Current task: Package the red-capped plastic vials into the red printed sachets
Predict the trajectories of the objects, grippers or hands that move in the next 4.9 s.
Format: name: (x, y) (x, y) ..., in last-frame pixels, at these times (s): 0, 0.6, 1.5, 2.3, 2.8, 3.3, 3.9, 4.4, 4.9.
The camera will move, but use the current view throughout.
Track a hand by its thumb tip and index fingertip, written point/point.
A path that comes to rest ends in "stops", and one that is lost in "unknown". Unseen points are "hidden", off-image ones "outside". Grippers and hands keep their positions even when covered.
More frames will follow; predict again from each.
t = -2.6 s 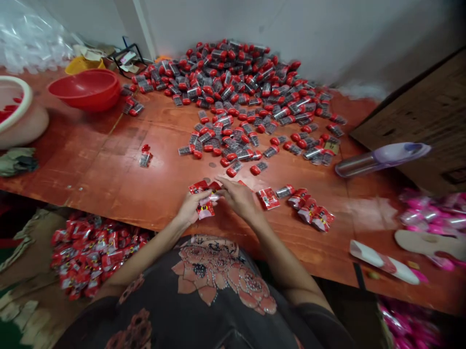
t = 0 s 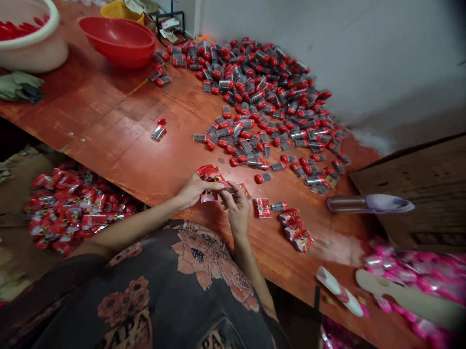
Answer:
red-capped plastic vial: (226, 187) (222, 185) (238, 191) (236, 192) (236, 192) hidden hidden hidden hidden
red-capped plastic vial: (263, 178) (263, 178) (263, 178) (263, 178) (247, 180) (231, 186) (226, 190) (221, 185) (221, 188)
red printed sachet: (216, 176) (217, 176) (237, 188) (235, 191) (235, 191) hidden hidden hidden hidden
left hand: (223, 187)/(221, 179) (221, 188)/(219, 183) (215, 182)/(215, 182) (224, 181)/(222, 176) (214, 170)/(210, 171) (214, 171)/(211, 172) (223, 183)/(218, 178) (222, 191)/(218, 182) (223, 192)/(217, 185)
right hand: (224, 192)/(227, 181) (222, 196)/(226, 181) (239, 196)/(242, 192) (244, 179)/(237, 171) (242, 185)/(243, 175) (228, 190)/(230, 179) (220, 193)/(225, 183) (221, 194)/(227, 182) (222, 196)/(224, 185)

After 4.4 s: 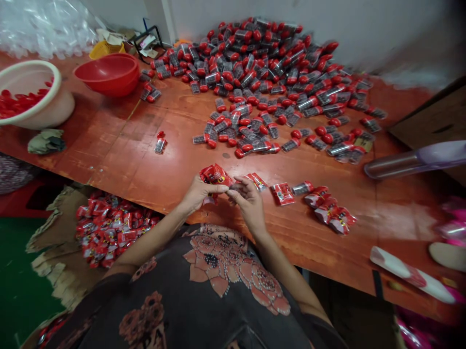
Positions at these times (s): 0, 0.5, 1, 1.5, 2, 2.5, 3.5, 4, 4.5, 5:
stack of red printed sachets: (210, 179) (212, 186) (208, 183) (209, 181) (209, 180) (208, 181) (213, 188) (215, 189) (209, 182) (207, 183)
red-capped plastic vial: (227, 182) (228, 185) (230, 180) (225, 180) (227, 180) (226, 180) (254, 183) (231, 178) (241, 186) (241, 186)
red-capped plastic vial: hidden hidden hidden hidden hidden hidden hidden hidden (263, 147) (268, 159)
red printed sachet: (220, 175) (221, 179) (224, 171) (220, 173) (224, 173) (223, 175) (252, 181) (228, 177) (239, 185) (239, 185)
left hand: (229, 188)/(224, 180) (231, 189)/(224, 183) (228, 183)/(221, 180) (229, 185)/(222, 182) (230, 181)/(223, 180) (229, 184)/(223, 182) (218, 176)/(220, 177) (225, 181)/(223, 179) (216, 172)/(214, 175) (213, 168)/(213, 174)
right hand: (230, 191)/(233, 177) (231, 193)/(231, 182) (233, 191)/(235, 178) (230, 194)/(231, 181) (231, 193)/(232, 183) (228, 196)/(232, 180) (260, 187)/(262, 185) (226, 184)/(225, 169) (260, 152)/(259, 143) (263, 160)/(270, 150)

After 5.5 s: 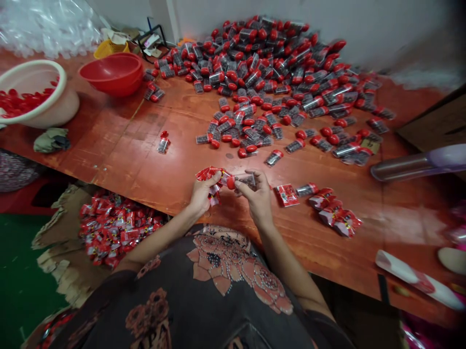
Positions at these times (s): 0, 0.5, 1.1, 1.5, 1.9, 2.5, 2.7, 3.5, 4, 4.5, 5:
stack of red printed sachets: (210, 184) (209, 178) (209, 179) (210, 178) (213, 179) (212, 180) (212, 183) (208, 191) (221, 194) (221, 182) (213, 182)
red-capped plastic vial: (241, 181) (236, 181) (230, 179) (229, 179) (226, 180) (231, 179) (229, 181) (236, 188) (239, 184) (236, 191) (236, 191)
red printed sachet: hidden (218, 172) (225, 169) (224, 172) (222, 174) (230, 174) (228, 177) (235, 186) (237, 182) (236, 190) (236, 190)
left hand: (222, 171)/(220, 174) (229, 180)/(223, 175) (229, 182)/(223, 179) (231, 184)/(226, 181) (235, 185)/(228, 179) (235, 185)/(229, 179) (235, 187)/(227, 184) (217, 179)/(214, 176) (231, 185)/(230, 183) (229, 175)/(227, 174) (223, 171)/(221, 170)
right hand: (237, 182)/(247, 173) (232, 185)/(239, 182) (234, 190)/(232, 180) (232, 194)/(235, 176) (230, 196)/(236, 175) (234, 191)/(237, 175) (232, 193)/(234, 174) (238, 196)/(238, 192) (234, 188)/(233, 175) (272, 152)/(278, 149) (268, 166)/(268, 156)

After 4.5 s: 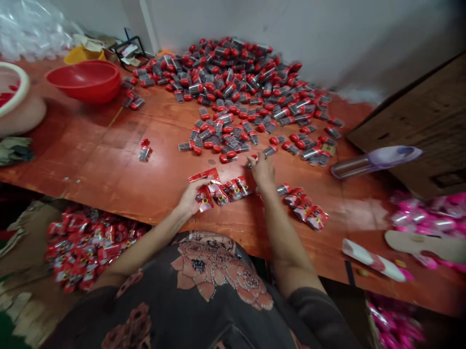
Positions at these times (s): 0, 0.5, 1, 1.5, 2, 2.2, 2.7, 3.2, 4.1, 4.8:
stack of red printed sachets: (204, 188) (195, 189) (198, 190) (195, 188) (196, 189) (195, 187) (194, 187) (195, 187) (194, 187) (198, 190)
red-capped plastic vial: (253, 161) (247, 168) (222, 191) (222, 191) (218, 191) (215, 190) (217, 193) stops
red printed sachet: hidden hidden hidden hidden (204, 176) (204, 178) (209, 187) stops
left hand: (211, 181)/(209, 180) (205, 178)/(203, 177) (207, 178)/(205, 179) (206, 176)/(202, 178) (209, 179)/(204, 179) (211, 183)/(206, 180) (214, 195)/(208, 174) (211, 185)/(209, 177) (208, 184)/(205, 182) (218, 194)/(210, 192)
right hand: (249, 158)/(255, 155) (245, 171)/(246, 162) (218, 195)/(221, 180) (222, 195)/(223, 179) (218, 195)/(219, 179) (217, 196)/(215, 181) (216, 201)/(217, 194) (218, 203)/(217, 188) stops

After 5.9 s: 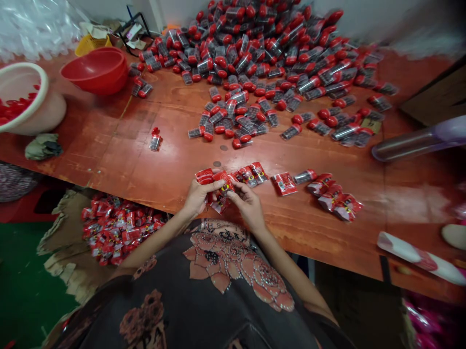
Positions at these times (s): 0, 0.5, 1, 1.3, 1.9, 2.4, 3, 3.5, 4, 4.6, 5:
stack of red printed sachets: (206, 180) (205, 181) (209, 185) (203, 179) (196, 166) (201, 169) (203, 172) (207, 174) stops
red-capped plastic vial: (226, 184) (238, 177) (230, 184) (224, 174) (226, 184) (226, 184) hidden hidden hidden hidden hidden
red-capped plastic vial: hidden hidden hidden hidden (242, 135) (234, 161) (234, 170) (235, 172) (238, 172) stops
red printed sachet: (224, 181) (236, 176) (227, 183) (223, 173) (226, 184) (226, 184) hidden hidden hidden hidden hidden
left hand: (224, 181)/(220, 172) (217, 171)/(214, 171) (221, 182)/(219, 178) (217, 175)/(213, 171) (205, 155)/(202, 160) (206, 155)/(203, 158) (215, 162)/(211, 162) (217, 166)/(217, 163) (217, 166)/(216, 163) stops
right hand: (228, 192)/(229, 182) (248, 184)/(246, 173) (224, 187)/(223, 180) (220, 178)/(219, 173) (242, 141)/(233, 137) (229, 164)/(234, 141) (232, 173)/(230, 159) (233, 174)/(234, 160) (235, 175)/(237, 159) stops

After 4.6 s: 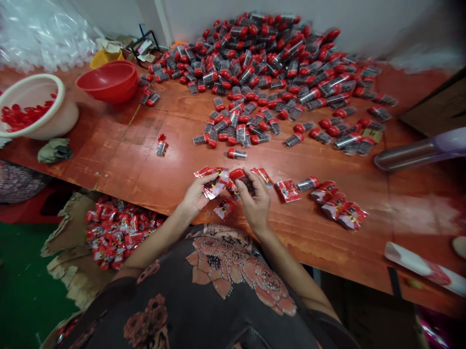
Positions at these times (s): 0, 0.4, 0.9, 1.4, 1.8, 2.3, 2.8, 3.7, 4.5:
right hand: (240, 182)/(241, 167) (240, 182)/(244, 167) (240, 182)/(243, 167) (235, 179)/(231, 178) (236, 181)/(231, 177) (237, 187)/(241, 171) stops

